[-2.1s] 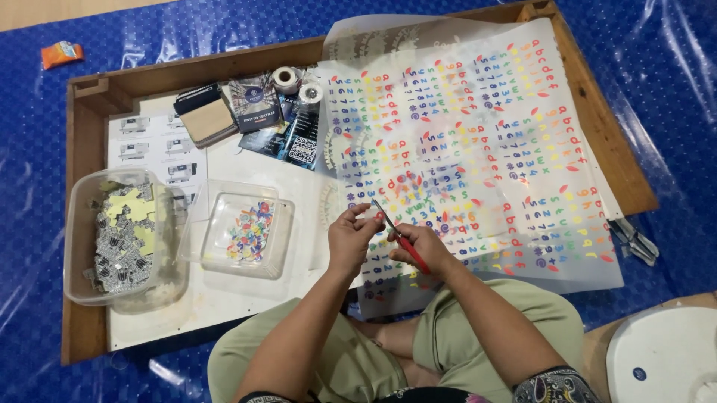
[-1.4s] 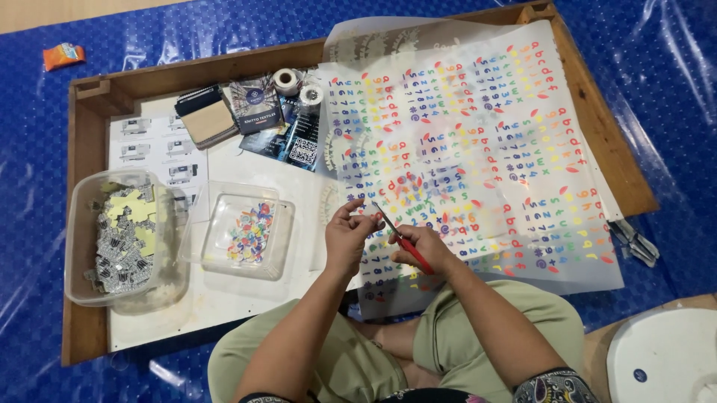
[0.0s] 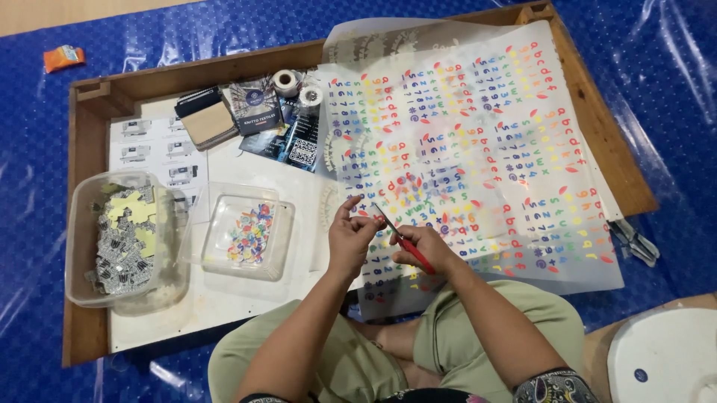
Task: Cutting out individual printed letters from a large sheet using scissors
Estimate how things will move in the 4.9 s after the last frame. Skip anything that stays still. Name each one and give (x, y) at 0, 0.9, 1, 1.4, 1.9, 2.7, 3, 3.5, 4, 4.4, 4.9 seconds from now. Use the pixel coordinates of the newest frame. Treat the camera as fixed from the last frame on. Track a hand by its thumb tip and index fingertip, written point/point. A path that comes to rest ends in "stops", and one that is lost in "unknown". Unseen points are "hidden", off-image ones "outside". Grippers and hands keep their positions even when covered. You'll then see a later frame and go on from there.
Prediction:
left hand: (378, 222)/(359, 199) (380, 216)/(379, 218) (376, 215)/(380, 219) (378, 221)/(382, 224) (382, 226)/(384, 230) (382, 229)/(385, 235) (384, 227)/(387, 233) (380, 222)/(385, 226) (384, 224)/(388, 227) stops
right hand: (390, 259)/(393, 247) (391, 258)/(398, 248) (392, 259)/(398, 249) (395, 262)/(398, 249) (398, 267)/(397, 251) (403, 273)/(406, 260) (404, 274)/(406, 261) (399, 271)/(405, 258) stops

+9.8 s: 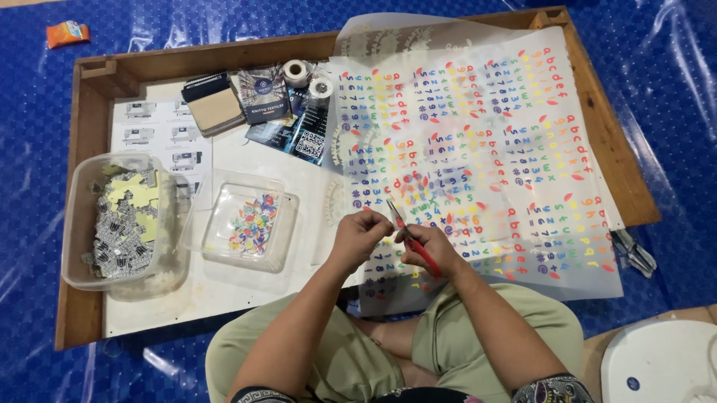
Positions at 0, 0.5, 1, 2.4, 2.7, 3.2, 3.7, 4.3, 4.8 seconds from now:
small printed letter cutout: (393, 231) (393, 230) (388, 222) (384, 229) (382, 229) (385, 229) (384, 227) (375, 220) (376, 215)
left hand: (386, 226)/(389, 228) (392, 226)/(391, 230) (384, 222)/(387, 218) (382, 228)/(382, 228) (380, 231)/(380, 228) (382, 223)/(382, 225) (382, 225)/(381, 224) (372, 216)/(372, 219) (374, 215)/(373, 217)

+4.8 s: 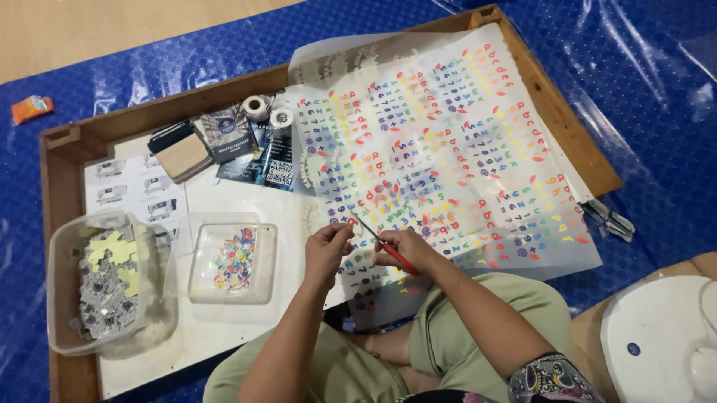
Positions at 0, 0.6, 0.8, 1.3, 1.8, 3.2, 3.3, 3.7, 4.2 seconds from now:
red-handled scissors: (385, 245) (380, 249) (379, 249) (379, 249) (379, 248) (394, 235) (398, 232) (397, 233) (380, 251)
small printed letter cutout: (352, 228) (354, 232) (355, 231) (355, 230) (355, 230) (372, 245) (371, 243) (372, 241) (363, 235)
left hand: (350, 228)/(351, 231) (350, 228)/(354, 232) (352, 229)/(356, 233) (351, 229)/(355, 232) (351, 228)/(356, 232) (365, 250)/(366, 251) (361, 241)/(364, 242) (367, 238)/(369, 243) (361, 231)/(364, 235)
right hand: (372, 261)/(378, 251) (366, 270)/(372, 257) (365, 268)/(375, 257) (365, 268)/(376, 258) (366, 266)/(375, 258) (377, 247)/(377, 229) (379, 242)/(381, 224) (378, 246)/(382, 226) (365, 269)/(368, 252)

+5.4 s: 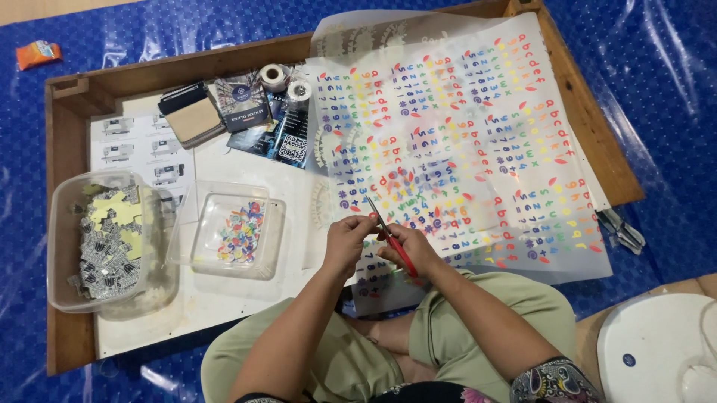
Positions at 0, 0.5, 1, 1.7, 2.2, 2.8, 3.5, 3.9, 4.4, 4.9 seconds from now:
red-handled scissors: (391, 238) (392, 239) (393, 239) (405, 217) (411, 219) (414, 249) (386, 270) (382, 266) stops
left hand: (374, 218)/(376, 226) (373, 219)/(372, 228) (371, 221)/(368, 231) (331, 210)/(331, 205) (209, 236)/(208, 229) (333, 248)/(325, 240) (335, 236)/(333, 225) (354, 243)/(351, 232) stops
right hand: (376, 251)/(380, 240) (380, 257)/(385, 244) (381, 258)/(385, 246) (388, 233)/(394, 213) (391, 229)/(403, 210) (399, 259)/(403, 247) (379, 293)/(378, 275) (371, 281)/(371, 269) (366, 282)/(367, 266) (366, 277)/(369, 269)

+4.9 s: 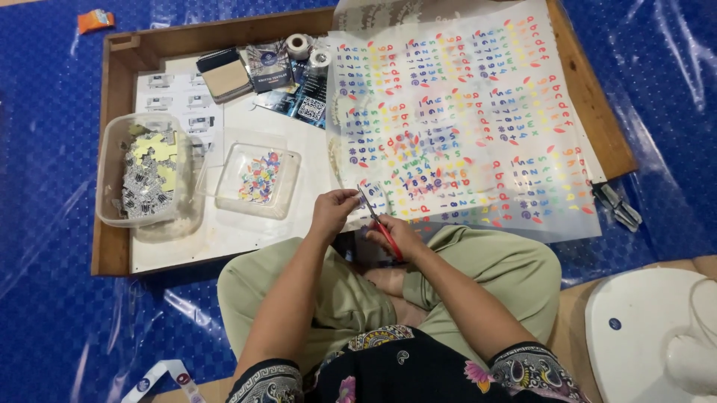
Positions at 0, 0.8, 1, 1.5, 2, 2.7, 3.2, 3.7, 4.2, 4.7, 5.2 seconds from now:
red-handled scissors: (380, 225) (380, 225) (378, 223) (378, 224) (380, 223) (374, 225) (375, 227) (375, 228) (374, 226) (389, 219) (395, 215)
left hand: (356, 203)/(357, 196) (358, 207)/(360, 200) (360, 206)/(361, 199) (358, 209)/(358, 204) (357, 207)/(357, 209) (355, 206)/(352, 207) (356, 206)/(353, 208) (349, 192)/(358, 190) (352, 208)/(357, 195) (363, 222)/(344, 181) (359, 222)/(350, 173)
right hand: (367, 234)/(371, 230) (366, 235)/(372, 230) (367, 234)/(371, 229) (364, 236)/(370, 230) (365, 233)/(372, 228) (362, 242)/(369, 235) (361, 241)/(368, 237) (360, 240)/(369, 237) (364, 238)/(370, 242) (372, 226)/(377, 207) (378, 220)/(385, 206)

